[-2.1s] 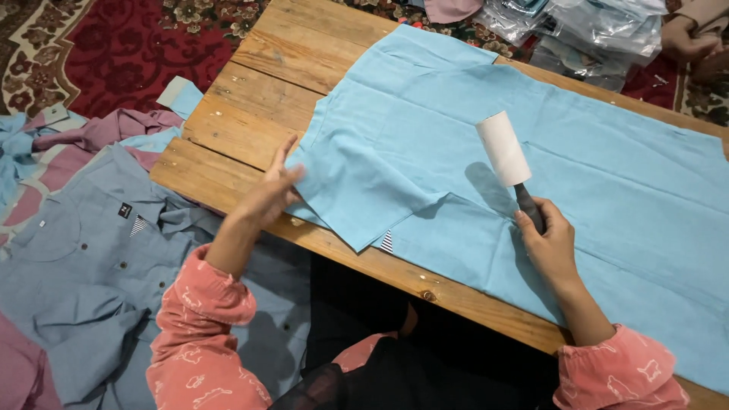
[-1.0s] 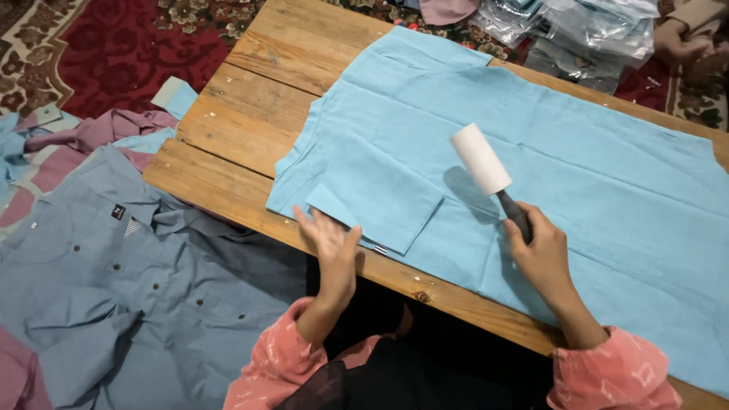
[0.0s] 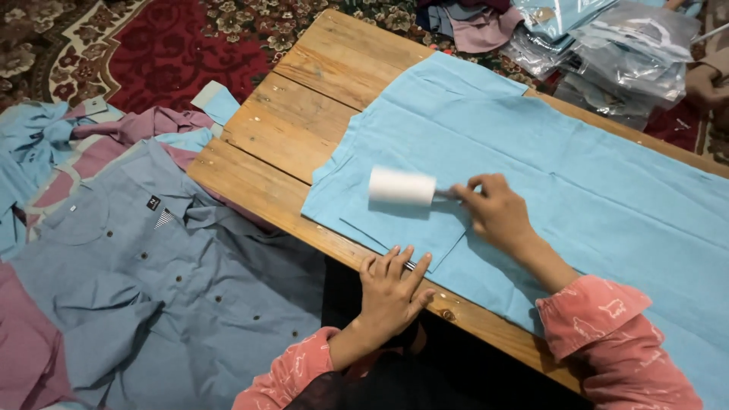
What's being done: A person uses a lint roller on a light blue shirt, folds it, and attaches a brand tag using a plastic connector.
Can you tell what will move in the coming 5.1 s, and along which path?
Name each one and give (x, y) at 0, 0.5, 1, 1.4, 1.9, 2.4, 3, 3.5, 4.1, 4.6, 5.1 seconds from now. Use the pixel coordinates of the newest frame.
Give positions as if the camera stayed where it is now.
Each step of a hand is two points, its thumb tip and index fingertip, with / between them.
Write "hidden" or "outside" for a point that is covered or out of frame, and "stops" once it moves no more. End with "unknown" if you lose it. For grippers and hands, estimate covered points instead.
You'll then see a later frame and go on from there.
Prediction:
light blue shirt: (541, 216) (541, 216) (541, 216) (541, 216) (534, 211) (521, 247) (511, 262) (518, 263) (505, 273) stops
lint roller with gray handle: (424, 191) (589, 254) (645, 363) (726, 273) (657, 182) (648, 328) (706, 342) (621, 301) (574, 302) outside outside
left hand: (437, 289)/(429, 254) (397, 239)/(396, 200) (362, 273)/(364, 229) (388, 140)/(380, 116) (403, 84)/(404, 77) (349, 151)/(352, 148) (373, 129)/(382, 107) (383, 146)/(389, 121) (391, 156)/(396, 124) stops
right hand: (472, 200)/(459, 183) (627, 304)/(635, 283) outside/(679, 401) (728, 298)/outside (705, 218)/(689, 189) (706, 360)/(699, 322) outside outside (607, 369)/(620, 328) outside outside

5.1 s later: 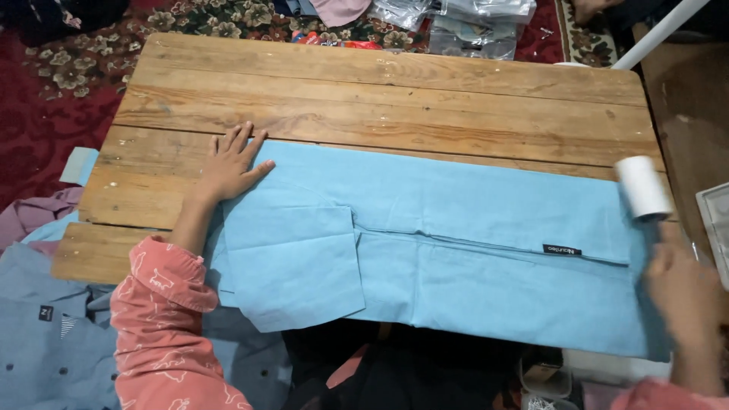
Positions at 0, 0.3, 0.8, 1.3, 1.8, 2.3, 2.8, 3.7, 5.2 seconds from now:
lint roller with gray handle: (650, 207) (524, 194) (432, 147) (370, 169) (312, 134) (273, 126) (475, 147) (561, 160) (310, 225)
left hand: (271, 165)/(262, 132) (250, 157)/(242, 136) (234, 148)/(225, 127) (229, 135)/(221, 125) (225, 134)/(220, 126) (224, 137)/(221, 130) (236, 241)/(243, 191) (236, 172)/(241, 157) (246, 251)/(229, 239)
right hand: (662, 255)/(665, 254) (574, 227)/(571, 204) (476, 170)/(464, 151) (408, 169)/(407, 156) (350, 141)/(351, 130) (318, 135)/(317, 123) (519, 183)/(518, 166) (590, 203)/(588, 193) (357, 227)/(356, 213)

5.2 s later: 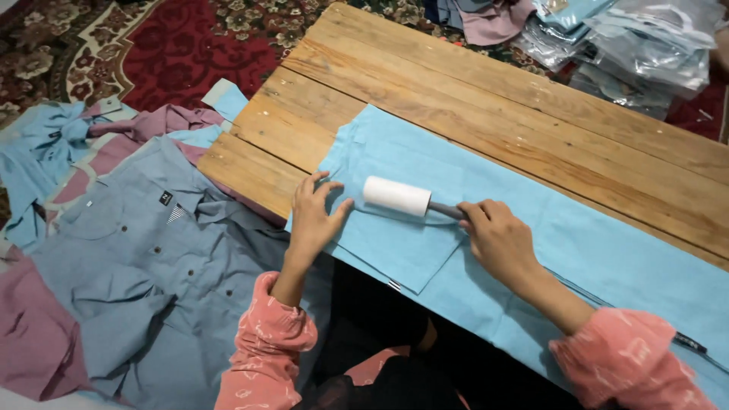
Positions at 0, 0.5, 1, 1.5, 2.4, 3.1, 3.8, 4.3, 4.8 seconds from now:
light blue shirt: (524, 245) (524, 245) (524, 245) (524, 245) (524, 245) (532, 262) (519, 250) (521, 251) (509, 241)
lint roller with gray handle: (418, 202) (435, 165) (435, 149) (568, 236) outside outside outside outside outside
left hand: (352, 204)/(341, 188) (350, 199)/(339, 204) (347, 199)/(338, 195) (405, 223)/(396, 196) (511, 245)/(510, 218) outside (722, 269)/outside outside (711, 255)/(724, 261)
right hand: (463, 219)/(466, 206) (465, 196)/(472, 188) (462, 182)/(467, 169) (583, 295)/(598, 267) outside outside outside outside outside

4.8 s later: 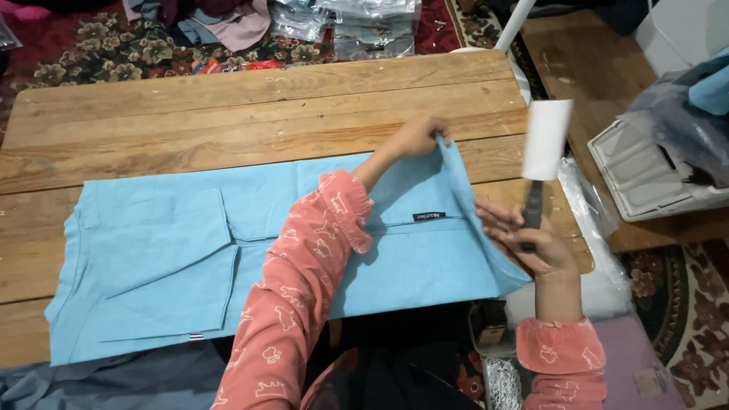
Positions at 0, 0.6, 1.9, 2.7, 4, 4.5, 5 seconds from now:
light blue shirt: (273, 237) (279, 228) (288, 232) (291, 223) (254, 240) (262, 235) (279, 243)
lint roller with gray handle: (541, 166) (493, 177) (526, 260) (592, 289) (490, 240) (490, 236) (435, 225)
left hand: (435, 143)/(444, 143) (449, 264)/(458, 232) (452, 239)/(447, 229) (500, 180)/(503, 183) (144, 262)/(134, 234) (171, 247)/(175, 203) (196, 235)/(211, 182)
right hand: (508, 241)/(525, 227) (486, 223)/(497, 207) (524, 311)/(531, 289) (579, 332)/(598, 314) (484, 284)/(492, 262) (489, 280)/(498, 258) (449, 268)/(456, 241)

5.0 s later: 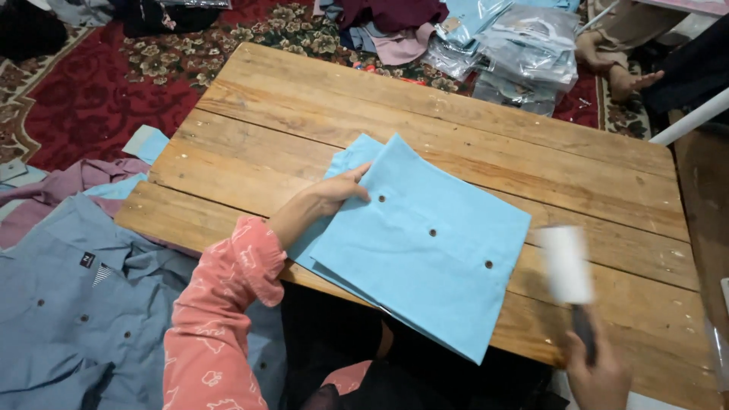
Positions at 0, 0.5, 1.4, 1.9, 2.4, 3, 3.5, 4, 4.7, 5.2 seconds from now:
lint roller with gray handle: (573, 290) (534, 249) (440, 182) (409, 163) (476, 202) (347, 298) (362, 264) (557, 305) (555, 235) (540, 200)
left hand: (360, 203)/(385, 165) (331, 260)/(341, 214) (332, 269)/(321, 235) (350, 279)/(345, 250) (331, 247)/(325, 210) (404, 185)/(414, 179) (401, 180)/(415, 182) (423, 231)/(428, 196) (424, 227)/(427, 195) (422, 225)/(425, 196)
right hand: (572, 339)/(591, 316) (572, 276)/(576, 261) (467, 196)/(468, 186) (434, 169)/(434, 162) (503, 250)/(508, 221) (380, 349)/(369, 311) (381, 320)/(379, 286) (549, 362)/(562, 335) (556, 282)/(563, 255) (541, 240)/(547, 256)

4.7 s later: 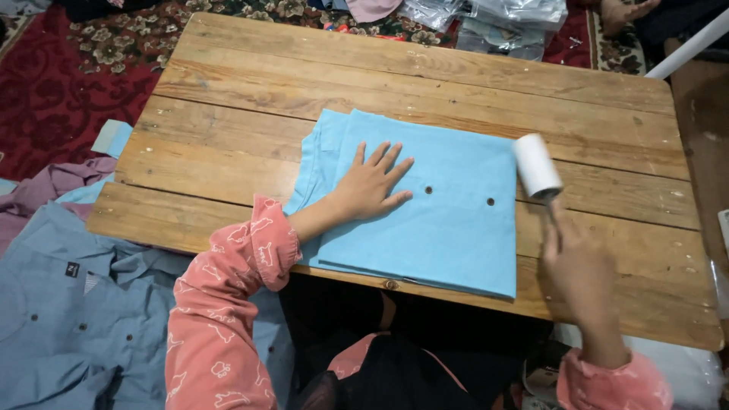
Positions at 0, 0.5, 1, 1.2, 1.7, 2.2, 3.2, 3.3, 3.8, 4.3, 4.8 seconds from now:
light blue shirt: (412, 203) (412, 203) (401, 201) (405, 191) (408, 190) (427, 230) (402, 207) stops
lint roller with gray handle: (544, 186) (527, 150) (540, 100) (557, 59) (614, 188) (567, 131) (520, 190) (521, 189) (536, 145) (438, 165) (427, 92)
left hand: (409, 194)/(409, 159) (406, 192)/(407, 160) (409, 271)/(422, 246) (423, 232)/(430, 233) (366, 146)/(390, 144) (357, 163)/(365, 153) (280, 207)/(273, 172) (280, 220)/(259, 182) (339, 251)/(342, 225) (439, 293)/(438, 237) (442, 300)/(443, 243)
right hand: (549, 234)/(554, 205) (531, 192)/(538, 208) (497, 164)/(516, 163) (494, 165)/(519, 158) (545, 227)/(563, 241) (564, 188)/(567, 178) (545, 224)/(554, 207) (546, 224)/(553, 207) (564, 189)/(562, 167) (490, 176)/(464, 157) (461, 117)/(452, 100)

